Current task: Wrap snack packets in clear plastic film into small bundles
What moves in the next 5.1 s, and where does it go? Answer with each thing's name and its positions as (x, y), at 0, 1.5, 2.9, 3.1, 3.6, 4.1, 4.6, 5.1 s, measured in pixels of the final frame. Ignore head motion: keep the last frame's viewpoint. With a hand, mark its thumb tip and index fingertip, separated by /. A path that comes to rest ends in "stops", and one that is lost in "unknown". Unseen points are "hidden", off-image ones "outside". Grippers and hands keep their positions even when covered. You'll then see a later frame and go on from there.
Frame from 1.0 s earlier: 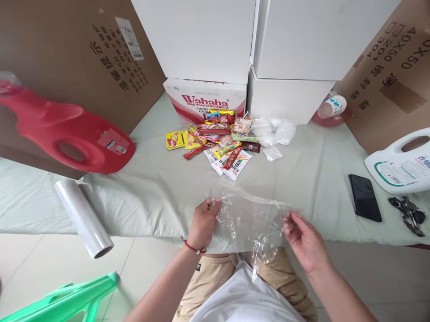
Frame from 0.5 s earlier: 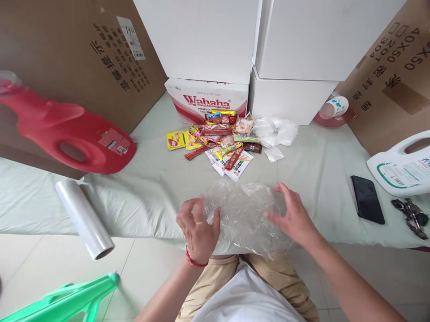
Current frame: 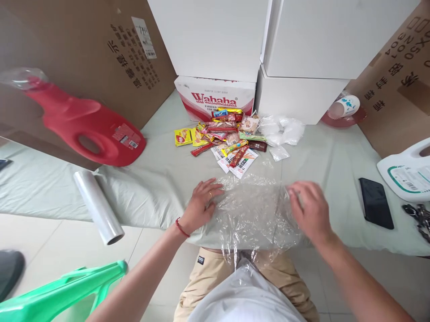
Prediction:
yellow snack stick packet: (234, 148) (224, 150) (226, 198) (230, 199) (221, 203) (219, 197) stops
red snack stick packet: (239, 156) (233, 159) (229, 204) (232, 204) (219, 204) (221, 205) (225, 206) (225, 206)
left hand: (213, 202)/(224, 193) (217, 191)/(218, 178) stops
right hand: (288, 195)/(283, 188) (246, 157)/(232, 147) (239, 208)/(238, 194) (245, 203)/(245, 199) (235, 208)/(234, 199) (234, 200)/(232, 195) (246, 158)/(236, 154) (249, 156)/(245, 152)

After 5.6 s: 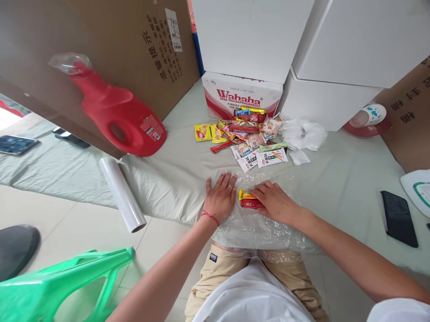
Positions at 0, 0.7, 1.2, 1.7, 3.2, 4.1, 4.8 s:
clear plastic film sheet: (262, 219) (262, 219) (262, 219) (261, 216) (261, 224) (262, 224) (276, 218)
yellow snack stick packet: (247, 195) (247, 195) (247, 195) (247, 195) (247, 195) (248, 203) (259, 201)
red snack stick packet: (251, 204) (251, 204) (251, 204) (251, 204) (251, 204) (250, 218) (268, 215)
dark red patterned snack packet: hidden (244, 130) (260, 202) (257, 203) (257, 203) (248, 208) (263, 210)
left hand: (235, 189)/(237, 177) (234, 189)/(237, 177) (234, 189)/(237, 177) (225, 179)/(220, 166) (213, 219)/(219, 222) (227, 214)/(227, 225) (239, 218)/(251, 214)
right hand: (257, 211)/(250, 196) (254, 134)/(252, 132) (268, 205)/(262, 204) (267, 182)/(267, 169) (287, 215)/(274, 210) (258, 206)/(253, 207) (248, 233)/(240, 231)

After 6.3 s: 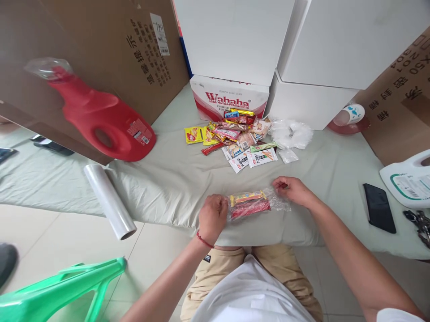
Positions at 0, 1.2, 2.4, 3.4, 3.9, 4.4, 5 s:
clear plastic film sheet: (255, 204) (256, 200) (253, 199) (250, 205) (244, 201) (244, 207) (246, 227)
yellow snack stick packet: (247, 197) (250, 196) (256, 194) hidden hidden hidden (243, 230)
red snack stick packet: (250, 209) (254, 207) hidden (250, 212) (247, 205) (252, 207) (250, 220)
left hand: (223, 199)/(223, 209) (242, 204)/(251, 205) (246, 203)/(250, 204) (254, 213)/(253, 192) (250, 212)/(244, 191) (242, 201)/(243, 199) (252, 198)/(250, 191)
right hand: (278, 190)/(272, 187) (264, 195)/(258, 186) (250, 207)/(244, 199) (256, 205)/(249, 190) (255, 208)/(245, 188) (248, 211)/(242, 201) (243, 225)/(239, 228)

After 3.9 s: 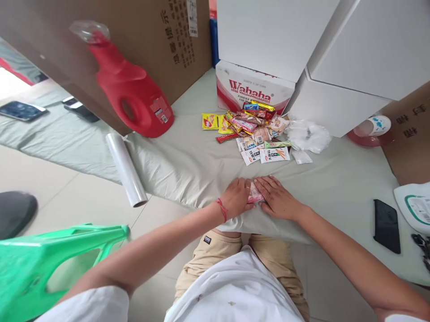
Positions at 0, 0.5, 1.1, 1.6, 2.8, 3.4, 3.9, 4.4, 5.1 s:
clear plastic film sheet: (254, 193) (257, 196) (257, 213) (257, 205) (337, 191) (379, 151) stops
yellow snack stick packet: hidden hidden (250, 218) (253, 208) (334, 190) hidden hidden hidden hidden
red snack stick packet: (253, 199) (260, 200) (257, 211) (261, 209) (340, 191) hidden hidden hidden hidden
clear plastic film sheet: hidden hidden hidden hidden (312, 133) (307, 132) (306, 156) (264, 197) (260, 206)
left hand: (254, 205)/(251, 184) (253, 192)/(253, 191) (264, 191)/(261, 185) (259, 190)/(256, 178) unknown
right hand: (260, 202)/(253, 182) (255, 204)/(250, 194) (250, 215)/(244, 217) (247, 214)/(254, 209) (342, 190)/(339, 194) (310, 136)/(312, 136) (306, 163)/(307, 169) (270, 209)/(274, 199) (269, 213)/(267, 215)

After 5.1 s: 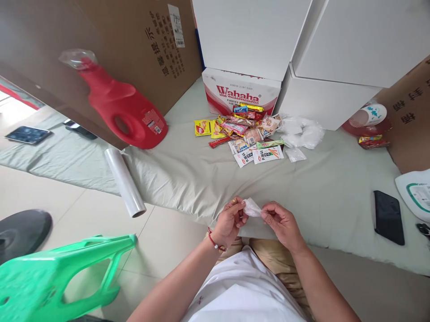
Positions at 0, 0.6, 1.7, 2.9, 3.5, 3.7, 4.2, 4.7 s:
clear plastic film sheet: (252, 207) (263, 207) (256, 225) (249, 212) (250, 204) (260, 199) (257, 194) (259, 192)
left hand: (248, 203)/(242, 207) (248, 208)/(242, 204) (248, 201)/(245, 217) (237, 191)/(239, 203) (227, 183)/(225, 193) (224, 179)/(223, 190) (231, 181)/(229, 191) (228, 180)/(226, 191)
right hand: (262, 214)/(261, 216) (282, 202)/(283, 205) (255, 204)/(252, 204) (257, 202)/(253, 192) (273, 205)/(270, 205) (303, 206)/(302, 204) (271, 210)/(270, 194) (252, 207)/(247, 209)

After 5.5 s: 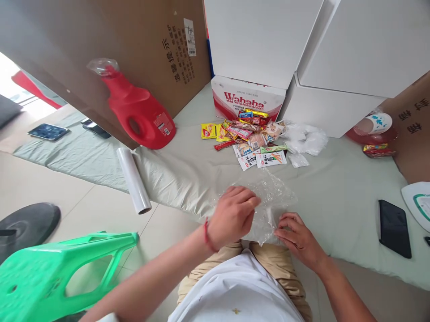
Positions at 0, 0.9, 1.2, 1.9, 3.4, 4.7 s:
clear plastic film sheet: (265, 206) (267, 205) (257, 202) stops
white snack sachet: (271, 159) (271, 159) (271, 159) (271, 159) (261, 159) (263, 186)
left hand: (253, 205)/(263, 204) (242, 196)/(242, 182) (241, 196)/(241, 182) (239, 206)/(237, 182) (237, 217)/(234, 183) (237, 213)/(234, 182)
right hand: (282, 232)/(272, 236) (298, 200)/(295, 195) (281, 207)/(280, 192) (268, 190)/(265, 182) (262, 163)/(260, 157) (259, 195)/(272, 184)

